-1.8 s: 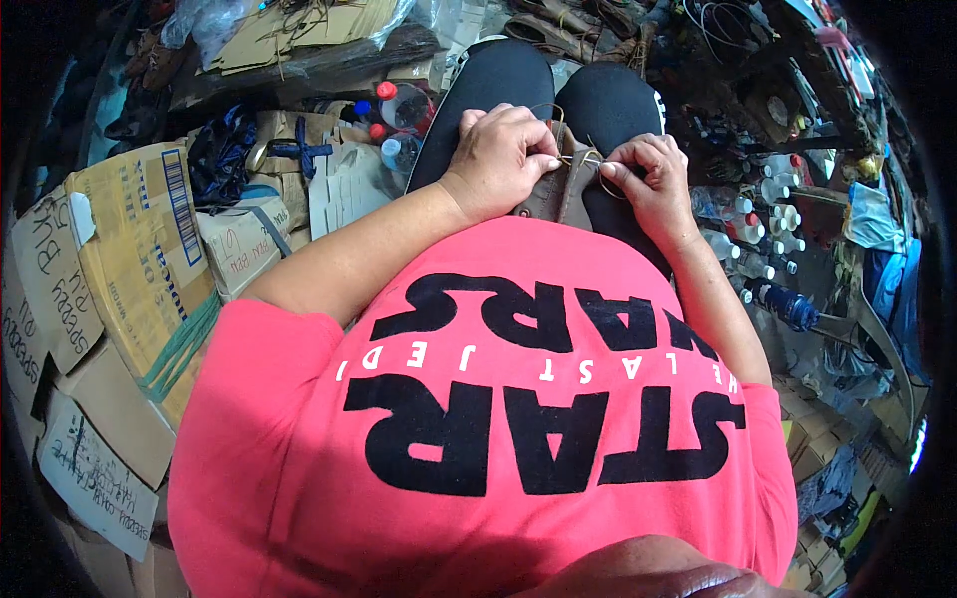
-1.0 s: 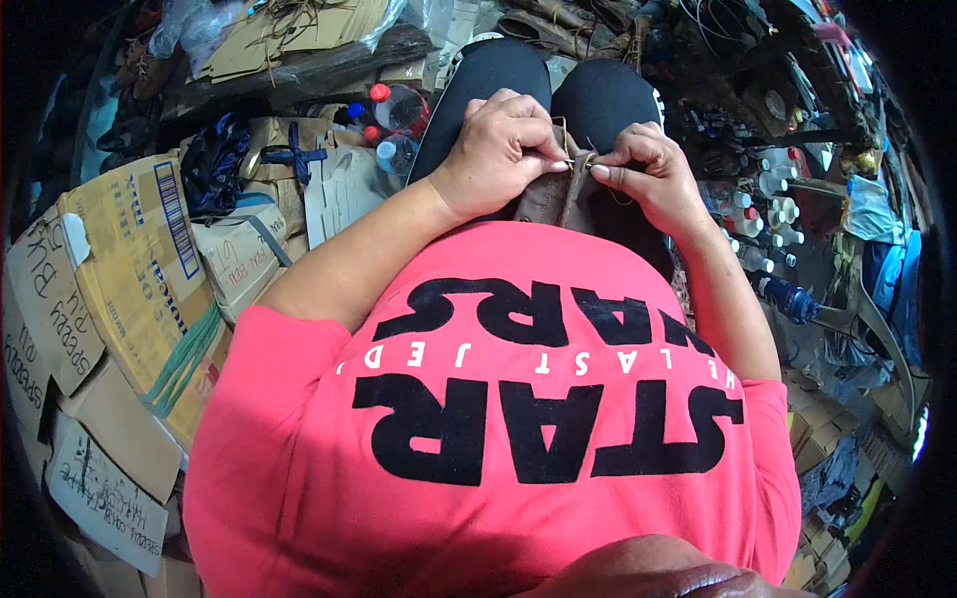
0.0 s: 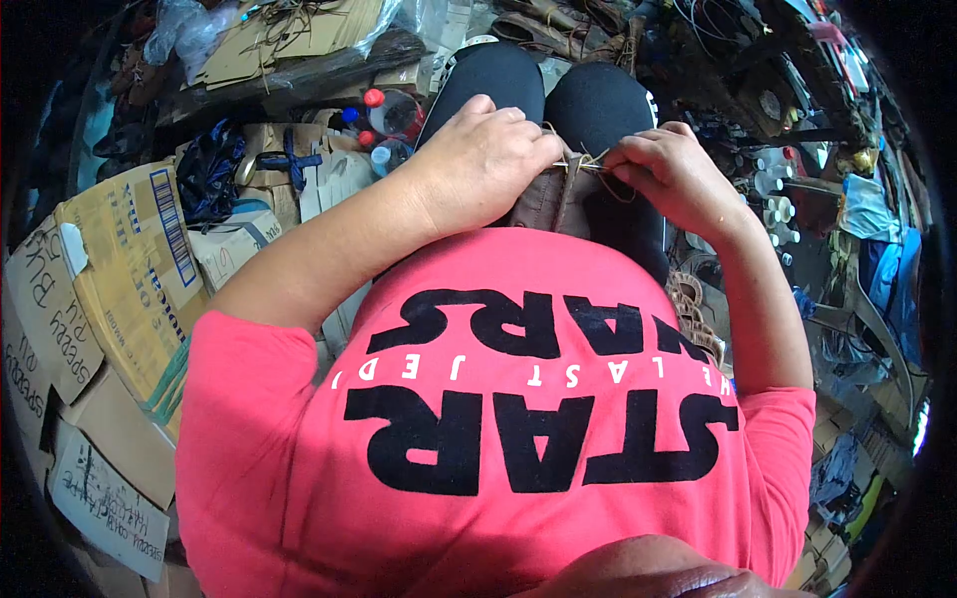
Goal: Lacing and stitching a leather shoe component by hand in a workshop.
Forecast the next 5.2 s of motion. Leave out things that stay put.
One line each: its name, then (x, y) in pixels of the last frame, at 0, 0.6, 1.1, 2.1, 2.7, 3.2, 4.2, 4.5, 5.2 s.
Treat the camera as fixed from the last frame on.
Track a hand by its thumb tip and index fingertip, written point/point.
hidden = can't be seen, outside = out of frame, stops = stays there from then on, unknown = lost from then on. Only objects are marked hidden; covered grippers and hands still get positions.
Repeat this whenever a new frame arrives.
tan stitching thread with needles: (589, 163) (587, 167) (593, 168) (552, 149) (592, 160) (552, 149) (554, 168) (557, 168) (591, 166)
left hand: (528, 160)/(546, 155) (514, 168)/(534, 167) (531, 161)/(543, 154) (410, 136)/(402, 143) (517, 156)/(488, 145) (418, 68)/(396, 23) (533, 145)/(547, 139) (533, 149)/(547, 143) (563, 148)/(570, 150)
right hand: (616, 168)/(613, 164) (617, 175)/(616, 172) (633, 176)/(631, 167) (691, 163)/(689, 167) (662, 192)/(686, 201) (747, 153)/(708, 119) (596, 195)/(595, 186) (601, 192)/(598, 185) (607, 182)/(604, 162)

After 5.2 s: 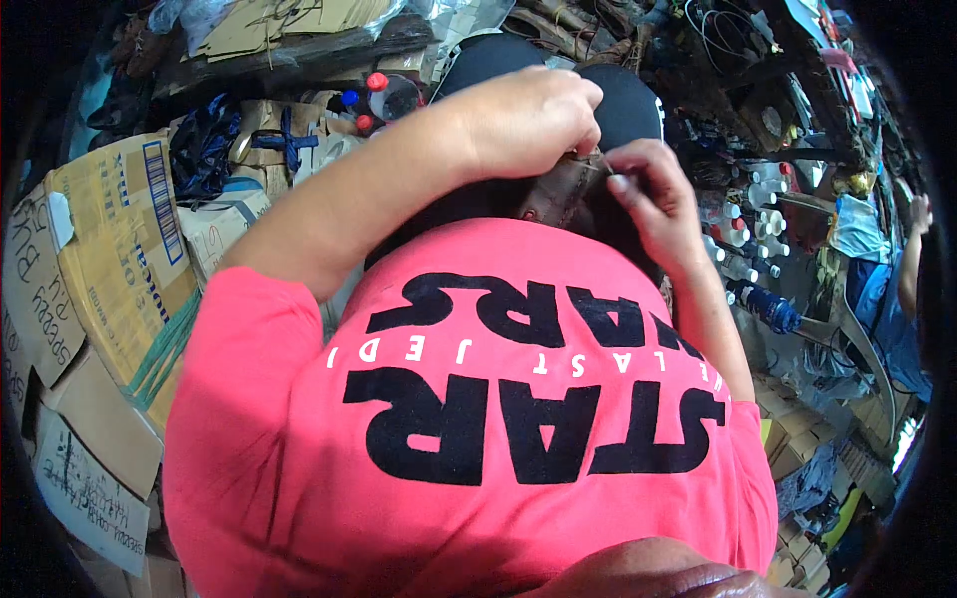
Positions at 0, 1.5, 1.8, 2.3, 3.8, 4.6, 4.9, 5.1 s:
brown leather shoe upper: (565, 194) (572, 174) (570, 179) (569, 176) (554, 170) (574, 175) stops
tan stitching thread with needles: (595, 166) (566, 128) (576, 129) (571, 131) (532, 119) (478, 94) (509, 93) (504, 104)
left hand: (569, 145)/(576, 148) (511, 115)/(530, 106) (541, 139)/(551, 128) (554, 113)/(554, 113) (484, 117)/(442, 128) (336, 78)/(347, 70) outside/(415, 9) (428, 19)/(438, 33)
right hand: (610, 182)/(608, 163) (607, 186)/(613, 182) (606, 194)/(607, 181) (604, 198)/(600, 171) (599, 178)/(593, 163) (777, 146)/(758, 148) (795, 168)/(781, 178) (765, 183)/(752, 192)

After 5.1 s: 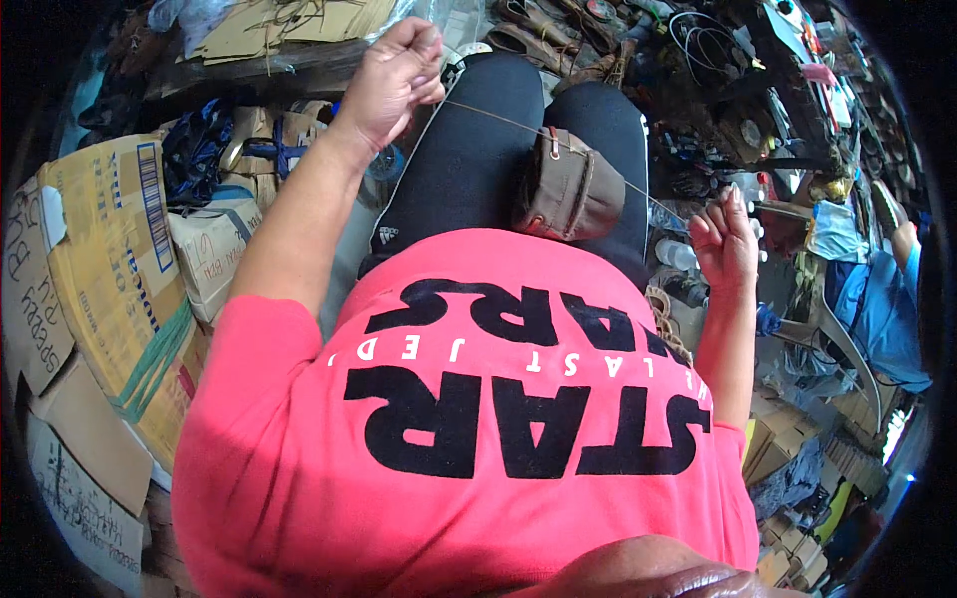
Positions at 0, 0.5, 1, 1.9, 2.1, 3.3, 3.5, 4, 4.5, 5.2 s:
brown leather shoe upper: (571, 187) (574, 192) (573, 191) (562, 195) (564, 193) (545, 181) (568, 190) (564, 204) (563, 191) (563, 191)
tan stitching thread with needles: (501, 118) (631, 183) (580, 151) (615, 166) (613, 167) (603, 173) (654, 164) (663, 193) (677, 177) (661, 178)
left hand: (435, 32)/(443, 46) (550, 146)/(559, 140) (555, 137)/(564, 139) (563, 144)/(561, 145) (553, 149)/(566, 147) (546, 205)/(558, 131) (569, 213)/(585, 140) (602, 213)/(575, 162) (756, 214)/(746, 199) (656, 167)/(651, 165)
right hand: (744, 194)/(732, 202) (624, 212)/(626, 197) (606, 207)/(613, 187) (598, 205)/(609, 186) (603, 207)/(610, 188) (648, 214)/(641, 203) (698, 197)/(690, 197) (748, 173)/(740, 163) (691, 196)/(680, 177) (684, 192)/(682, 187)

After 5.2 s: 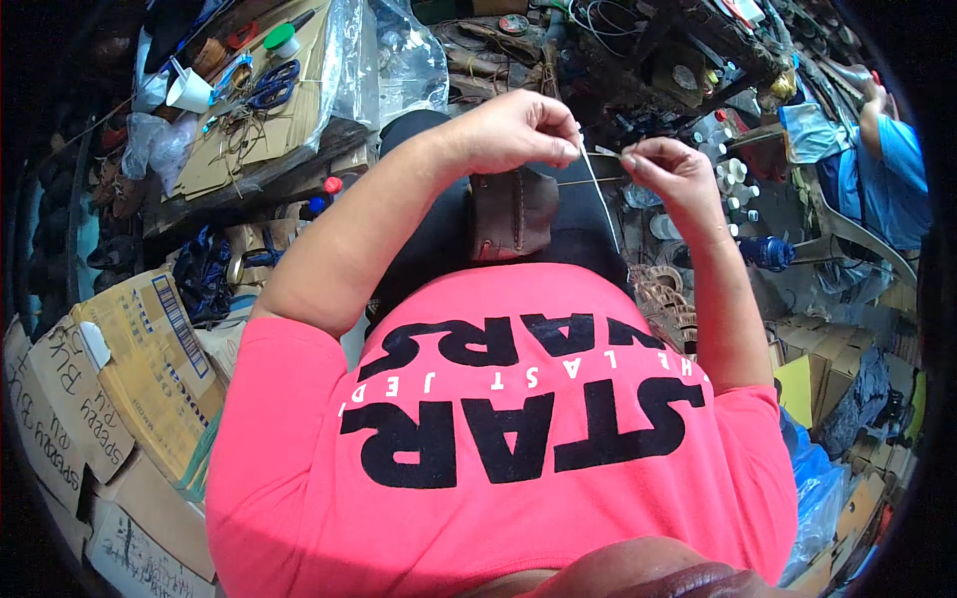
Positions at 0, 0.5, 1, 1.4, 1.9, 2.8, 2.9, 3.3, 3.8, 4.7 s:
brown leather shoe upper: (513, 212) (513, 212) (438, 170) (422, 173) (505, 191) (505, 191) (505, 191) (505, 191) (482, 179) (531, 165)
blue-handled scissors: (266, 90) (266, 90) (266, 90) (266, 90) (266, 90) (266, 90) (266, 90) (266, 90) (266, 90) (295, 83)
tan stitching thread with needles: (592, 164) (580, 120) (364, 119) (307, 141) (495, 128) (580, 92) (577, 84) (592, 135) (447, 116) hidden
left hand: (577, 157)/(575, 158) (527, 41)/(536, 50) (248, 46)/(260, 52) (214, 98)/(225, 100) (524, 71)/(529, 60) (568, 117)/(574, 122) (560, 82)/(577, 86) (530, 50)/(542, 68) (371, 33)/(372, 45) (294, 95)/(300, 74)
right hand: (621, 167)/(619, 163) (629, 157)/(622, 151) (497, 103)/(495, 142) (481, 162)/(480, 188) (484, 143)/(464, 129) (597, 111)/(597, 102) (597, 98)/(591, 87) (659, 141)/(636, 147) (514, 155)/(524, 164) (685, 137)/(675, 128)

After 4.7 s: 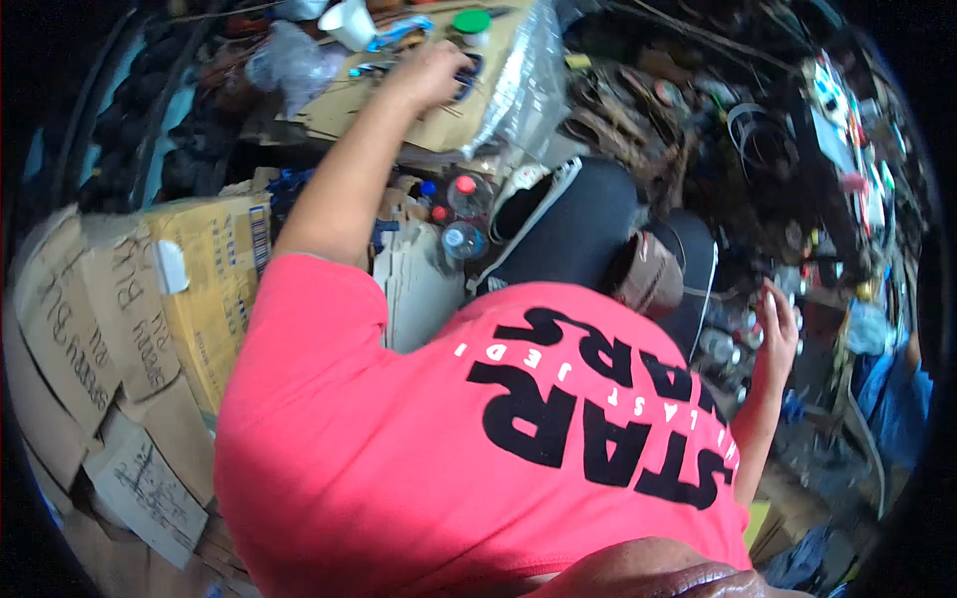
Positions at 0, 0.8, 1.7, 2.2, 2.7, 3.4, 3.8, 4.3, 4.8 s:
blue-handled scissors: (461, 73) (367, 15) (763, 318) (708, 362) (693, 326) (726, 299) (730, 299) (682, 218) (397, 83)
tan stitching thread with needles: hidden hidden (696, 271) (712, 251) (753, 274) hidden hidden hidden hidden
left hand: (452, 83)/(465, 64) (369, 10)/outside (680, 278)/(662, 244) (756, 231)/(742, 244) (767, 271)/(747, 279) (487, 31)/(489, 35) (377, 71)/(382, 66) (696, 258)/(701, 167) (421, 97)/(387, 61)
right hand: (768, 298)/(764, 283) (745, 272)/(739, 259) (741, 317)/(752, 290) (685, 385)/(708, 338) (668, 338)/(688, 291) (709, 317)/(721, 285) (713, 311)/(728, 278) (672, 234)/(692, 167) (624, 246)/(644, 203)

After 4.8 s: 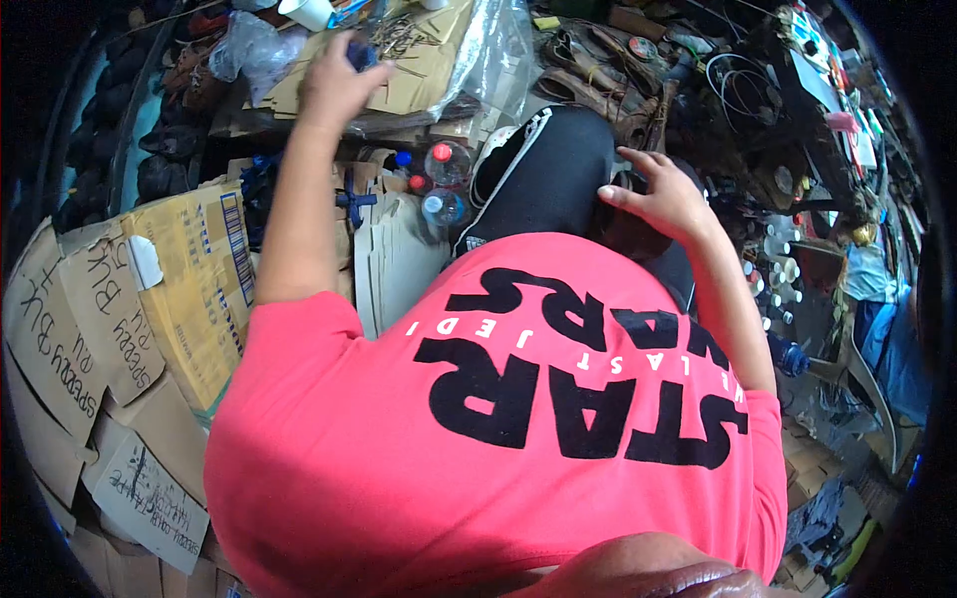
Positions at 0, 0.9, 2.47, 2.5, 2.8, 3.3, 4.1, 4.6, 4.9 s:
brown leather shoe upper: (636, 221) (660, 141) (650, 126) (648, 124) (642, 131) (738, 186) (678, 213) (640, 243) (694, 157)
blue-handled scissors: (362, 52) (332, 70) stops
left hand: (388, 64)/(352, 34) (658, 167)/(657, 135) (584, 117)/(641, 85) (578, 112)/(640, 87) (567, 117)/(633, 83) (634, 171)/(713, 118) (659, 182)/(686, 210) (677, 208)/(680, 232) (662, 191)/(670, 134)
right hand: (610, 195)/(628, 151) (646, 231)/(666, 187) (730, 209)/(734, 204) (746, 218)/(754, 213) (847, 275)/(852, 280) (896, 386)/(897, 390) (777, 256)/(785, 233) (700, 190)/(705, 175) (792, 156)/(790, 153)

